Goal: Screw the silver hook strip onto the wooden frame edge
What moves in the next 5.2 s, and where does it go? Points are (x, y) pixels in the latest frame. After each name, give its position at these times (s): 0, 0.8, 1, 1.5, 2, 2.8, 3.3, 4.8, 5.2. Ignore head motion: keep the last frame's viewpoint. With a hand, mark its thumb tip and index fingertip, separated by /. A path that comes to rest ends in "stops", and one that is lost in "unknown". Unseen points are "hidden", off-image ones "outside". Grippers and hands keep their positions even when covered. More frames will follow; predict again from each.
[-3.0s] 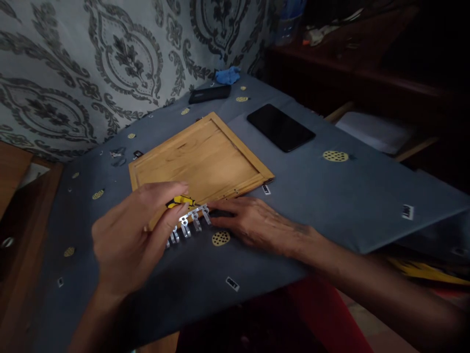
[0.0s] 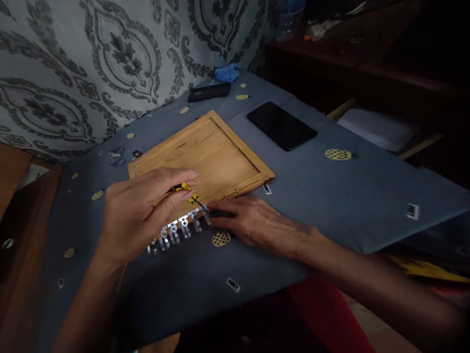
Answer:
yellow and black screwdriver: (188, 191) (170, 199) (176, 201) (178, 197) (180, 197) (179, 195) (185, 197) (162, 186) (179, 201)
left hand: (189, 187)/(205, 176) (160, 195)/(163, 176) (171, 196)/(177, 186) (175, 194)/(176, 187) (181, 196)/(182, 188) (178, 193)/(180, 184) (191, 198)/(193, 189) (162, 185)/(164, 166) (178, 201)/(180, 189)

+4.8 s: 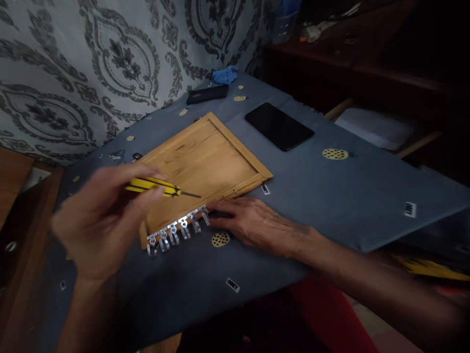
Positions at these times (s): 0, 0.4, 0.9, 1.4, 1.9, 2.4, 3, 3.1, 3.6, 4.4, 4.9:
yellow and black screwdriver: (160, 187) (177, 202) (179, 203) (180, 202) (182, 199) (181, 199) (179, 200) (179, 200) (179, 202) (184, 199) (173, 195)
left hand: (161, 187)/(162, 168) (176, 202)/(178, 191) (180, 203)/(180, 192) (183, 205)/(181, 194) (184, 199)/(185, 191) (181, 198)/(182, 189) (178, 200)/(175, 192) (176, 201)/(174, 193) (177, 204)/(176, 193) (178, 198)/(189, 190) (162, 195)/(171, 181)

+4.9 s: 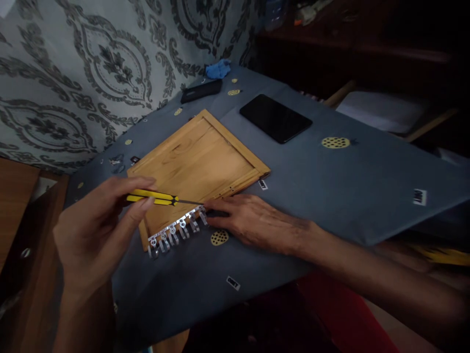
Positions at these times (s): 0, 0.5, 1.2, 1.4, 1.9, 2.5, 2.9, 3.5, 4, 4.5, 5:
yellow and black screwdriver: (162, 198) (170, 203) (175, 205) (175, 202) (176, 202) (158, 202) (167, 204) (168, 204) (167, 206) (174, 208) (178, 207)
left hand: (151, 199)/(158, 184) (159, 202)/(164, 193) (168, 207)/(174, 196) (169, 202)/(176, 192) (168, 203)/(171, 186) (146, 198)/(139, 185) (160, 200)/(159, 190) (164, 199)/(159, 192) (166, 202)/(157, 198) (173, 205)/(168, 198) (174, 208)/(183, 197)

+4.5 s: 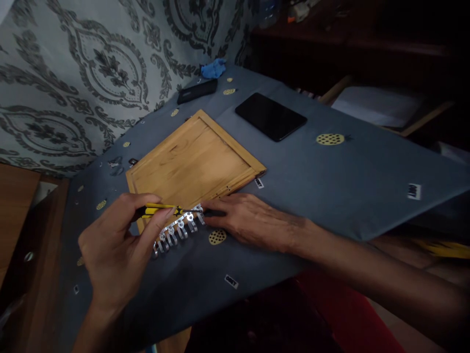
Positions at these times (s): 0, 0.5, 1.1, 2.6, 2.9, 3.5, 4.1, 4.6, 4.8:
yellow and black screwdriver: (169, 209) (172, 208) (156, 208) (169, 205) (175, 203) (163, 204) (169, 205) (172, 202) (175, 200)
left hand: (168, 206)/(163, 200) (169, 209)/(177, 198) (150, 208)/(141, 189) (169, 205)/(169, 197) (177, 206)/(184, 198) (162, 201)/(159, 194) (170, 203)/(167, 196) (175, 201)/(177, 193) (179, 204)/(183, 192)

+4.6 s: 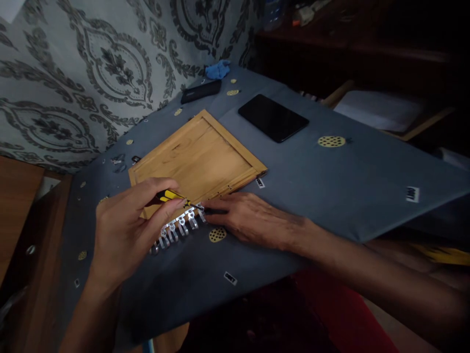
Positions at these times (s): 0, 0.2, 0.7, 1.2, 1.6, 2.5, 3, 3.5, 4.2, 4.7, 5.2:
yellow and black screwdriver: (175, 197) (179, 195) (181, 196) (177, 196) (163, 193) (169, 199) (171, 200) (172, 199) (151, 193) (167, 199) (168, 200)
left hand: (179, 197)/(181, 189) (183, 199)/(186, 188) (184, 201)/(194, 194) (176, 200)/(187, 193) (155, 191)/(165, 183) (167, 198)/(171, 193) (173, 200)/(173, 196) (173, 199)/(175, 193) (148, 190)/(153, 181) (166, 197)/(167, 193) (170, 197)/(170, 193)

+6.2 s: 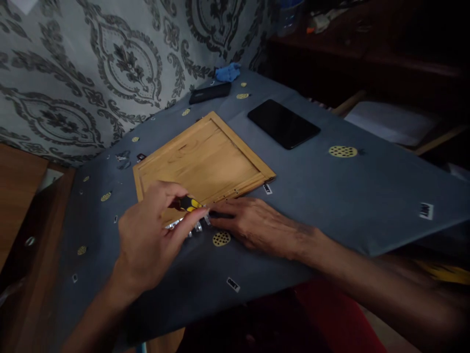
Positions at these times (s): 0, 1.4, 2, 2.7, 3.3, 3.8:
yellow and black screwdriver: (191, 204) (167, 197) (176, 202) (180, 202) (183, 201) (186, 203)
left hand: (203, 203)/(187, 196) (172, 194)/(166, 187) (177, 203)/(169, 194) unknown

